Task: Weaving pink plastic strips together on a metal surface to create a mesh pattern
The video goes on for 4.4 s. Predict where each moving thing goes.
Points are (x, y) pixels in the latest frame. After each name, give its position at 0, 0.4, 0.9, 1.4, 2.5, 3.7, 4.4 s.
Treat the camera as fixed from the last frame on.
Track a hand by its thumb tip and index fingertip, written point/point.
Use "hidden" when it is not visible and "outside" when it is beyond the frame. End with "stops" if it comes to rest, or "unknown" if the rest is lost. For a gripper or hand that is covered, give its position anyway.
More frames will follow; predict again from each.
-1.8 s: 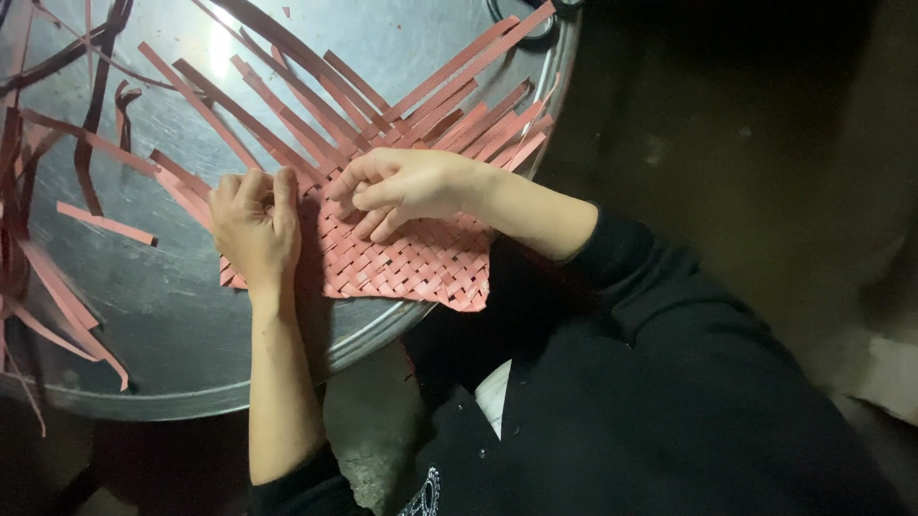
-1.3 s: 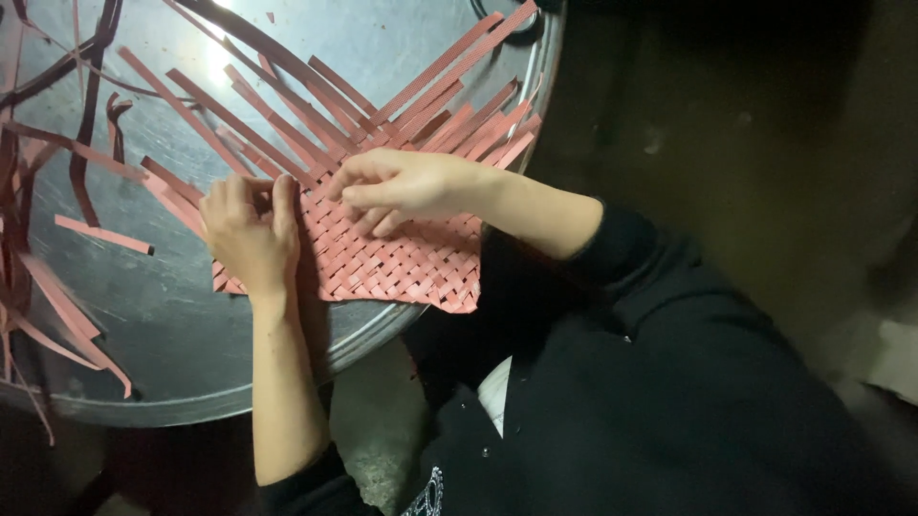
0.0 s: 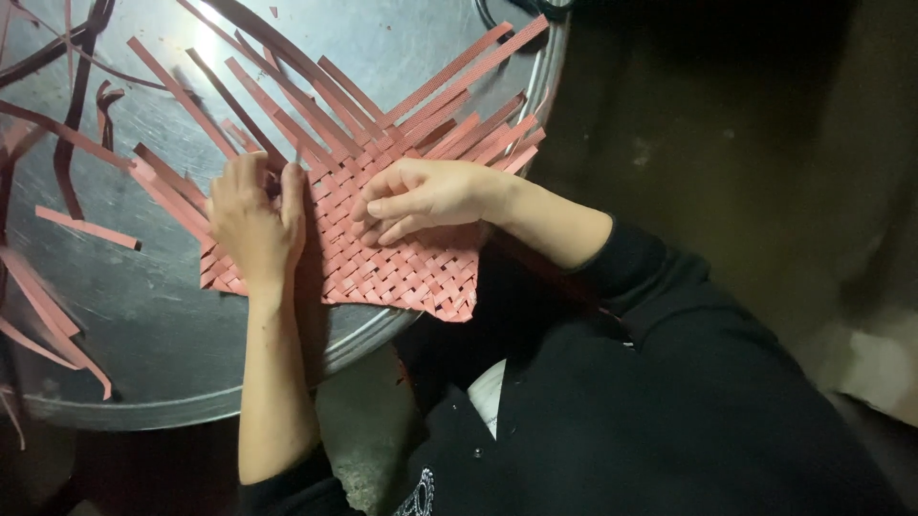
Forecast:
left hand: (297, 165)/(276, 173) (291, 163)/(272, 169) (300, 164)/(280, 170) (306, 165)/(279, 162) (314, 175)/(306, 165) (318, 178)/(315, 162) (328, 176)/(329, 159)
right hand: (369, 211)/(351, 218) (373, 194)/(354, 200) (356, 177)/(342, 184) (359, 177)/(348, 185) (362, 161)/(348, 166) (369, 152)/(356, 165) (347, 156)/(348, 182)

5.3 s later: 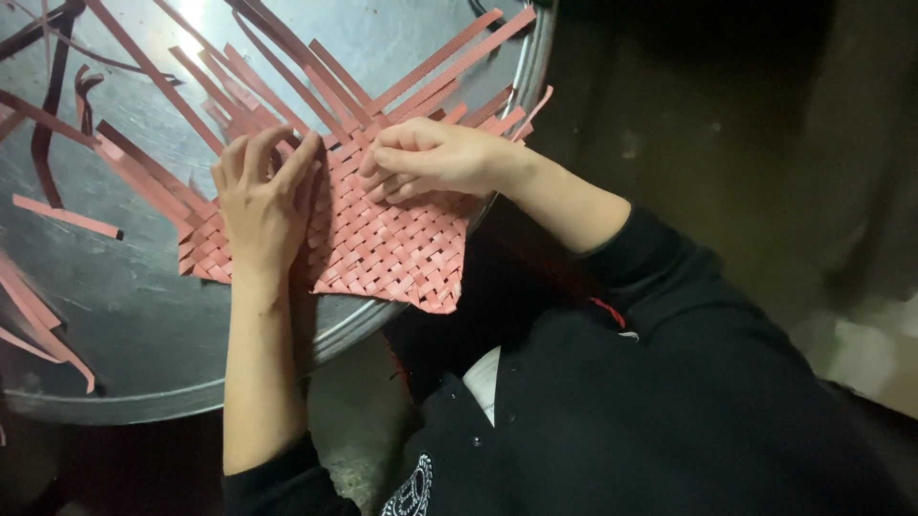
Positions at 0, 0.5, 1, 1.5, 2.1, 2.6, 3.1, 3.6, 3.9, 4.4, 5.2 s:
left hand: (314, 155)/(311, 139) (325, 166)/(320, 141) (323, 163)/(314, 150) (323, 161)/(319, 150) (318, 156)/(311, 163) (326, 151)/(305, 164) (326, 153)/(312, 154) (325, 148)/(318, 150) stops
right hand: (379, 153)/(361, 173) (363, 125)/(356, 145) (364, 132)/(345, 147) (385, 152)/(377, 164) (385, 174)/(368, 174) (415, 162)/(393, 166) (392, 150)/(371, 154) (380, 143)/(365, 154) (382, 150)/(360, 159) (395, 147)/(374, 153) (403, 149)/(386, 156)

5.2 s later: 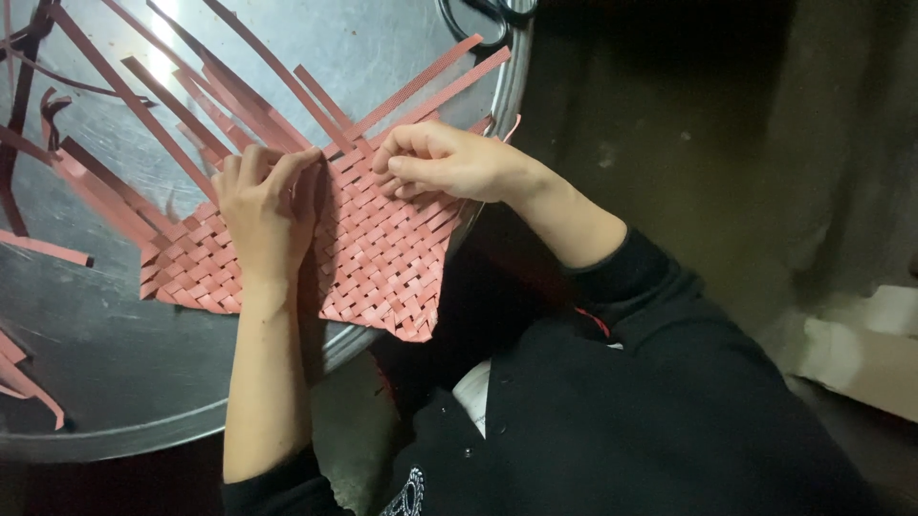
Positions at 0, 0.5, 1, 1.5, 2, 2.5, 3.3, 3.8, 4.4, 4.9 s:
pink woven strip mat: (303, 247) (303, 246) (300, 244) (296, 245) (292, 243) (294, 242) (282, 237) (249, 255) (257, 252) (250, 260)
left hand: (311, 162)/(311, 160) (312, 160)/(311, 152) (304, 163)/(321, 150) (304, 160)/(323, 140) (296, 152)/(289, 154) (292, 179)/(288, 167) (197, 202)/(193, 178) (140, 243)/(140, 219) (148, 240)/(155, 222) (154, 242)/(161, 234)
right hand: (393, 166)/(375, 172) (386, 167)/(368, 172) (394, 153)/(373, 162) (382, 136)/(369, 149) (369, 187)/(356, 174) (369, 203)/(340, 148) (359, 189)/(325, 133) (246, 235)/(207, 199) (194, 254)/(206, 186) (171, 217)/(171, 222)

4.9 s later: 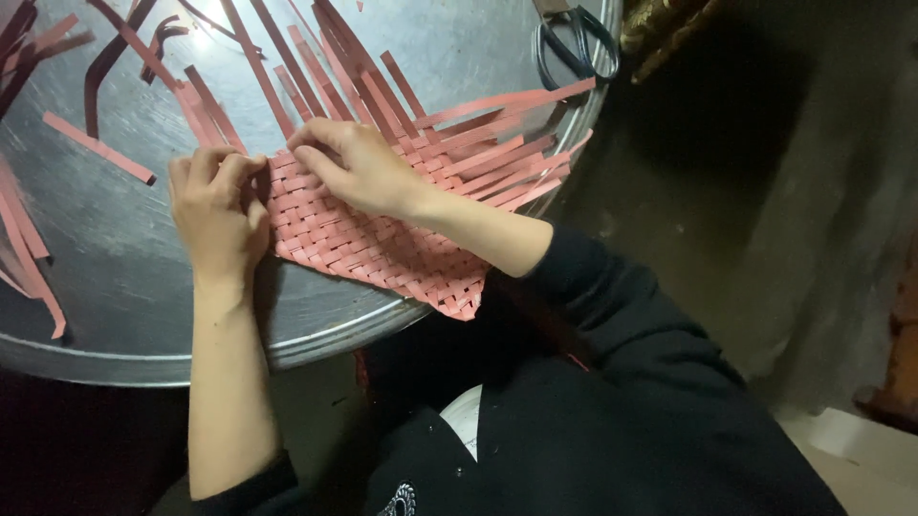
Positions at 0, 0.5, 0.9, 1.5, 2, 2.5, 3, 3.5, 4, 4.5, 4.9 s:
left hand: (249, 177)/(258, 171) (248, 188)/(259, 168) (240, 182)/(258, 172) (241, 183)/(258, 169) (244, 182)/(256, 165) (248, 169)/(260, 165) (258, 164)/(258, 163) (265, 166)/(263, 165) (269, 167)/(265, 160) (273, 168)/(281, 168) (294, 176)/(308, 173)
right hand: (298, 153)/(289, 159) (304, 161)/(283, 162) (310, 146)/(292, 155) (323, 166)/(287, 163) (319, 163)/(300, 171) (332, 166)/(312, 173) (328, 168)/(306, 181) (346, 155)/(333, 171) (342, 166)/(333, 181) (373, 160)/(355, 167) (368, 160)/(345, 166)

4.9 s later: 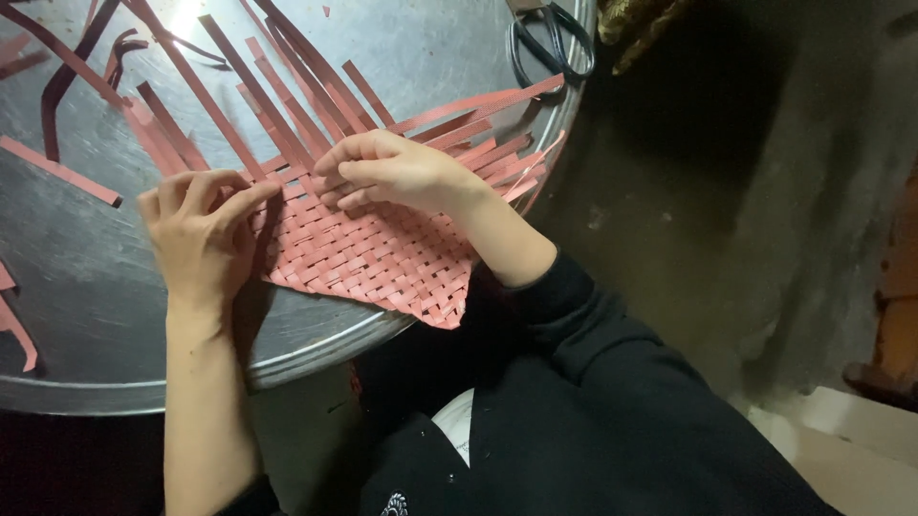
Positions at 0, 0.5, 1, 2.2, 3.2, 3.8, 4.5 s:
left hand: (264, 188)/(277, 184) (253, 182)/(275, 183) (266, 192)/(265, 167) (283, 180)/(274, 168) (281, 179)/(276, 167) (283, 181)/(276, 168) (281, 159)/(267, 173)
right hand: (337, 169)/(315, 176) (340, 173)/(311, 180) (340, 177)/(321, 179) (352, 174)/(335, 179) (360, 187)/(334, 190) (365, 166)/(339, 168) (380, 163)/(357, 166)

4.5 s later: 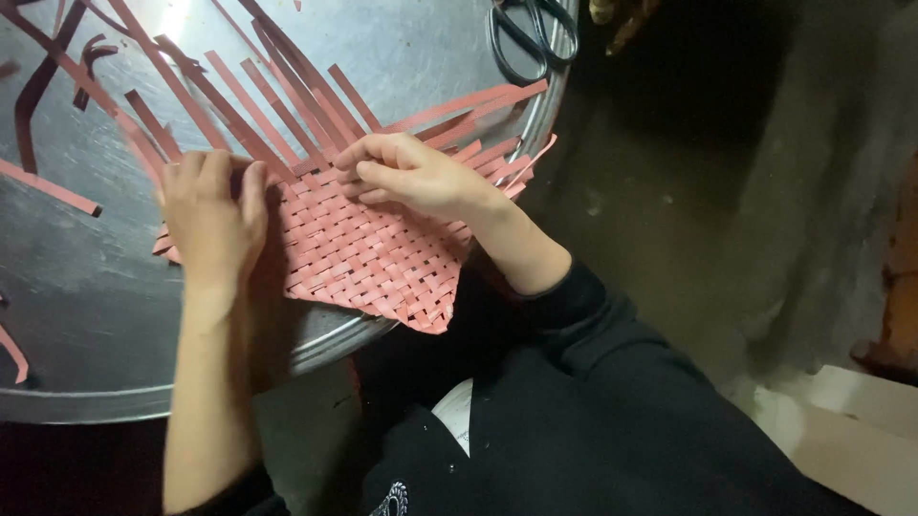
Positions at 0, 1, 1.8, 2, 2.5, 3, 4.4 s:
left hand: (259, 162)/(246, 177) (274, 154)/(247, 174) (276, 158)/(251, 167) (270, 152)/(245, 154) (272, 157)/(275, 149) (293, 162)/(280, 156) (303, 163)/(286, 155)
right hand: (357, 165)/(336, 168) (357, 180)/(337, 176) (357, 168)/(336, 170) (352, 173)/(336, 180) (352, 154)/(341, 155) (367, 156)/(351, 161) (373, 177)/(348, 176)

